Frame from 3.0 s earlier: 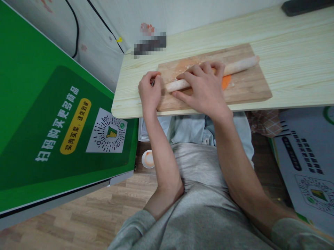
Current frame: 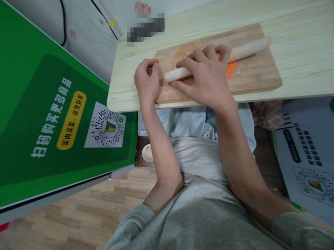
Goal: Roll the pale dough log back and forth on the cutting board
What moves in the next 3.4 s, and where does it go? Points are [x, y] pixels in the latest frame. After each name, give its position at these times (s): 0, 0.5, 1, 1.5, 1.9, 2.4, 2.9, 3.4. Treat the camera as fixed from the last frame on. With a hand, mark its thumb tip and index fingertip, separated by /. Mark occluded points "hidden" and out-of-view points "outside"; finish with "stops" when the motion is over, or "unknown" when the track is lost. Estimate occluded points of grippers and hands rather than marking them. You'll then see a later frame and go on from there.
left hand: [166, 52]/[165, 56] [163, 52]/[162, 61] [160, 62]/[160, 63] [158, 65]/[160, 63] [158, 64]/[160, 64] [158, 64]/[160, 63] [164, 60]/[164, 60] [161, 62]/[161, 62]

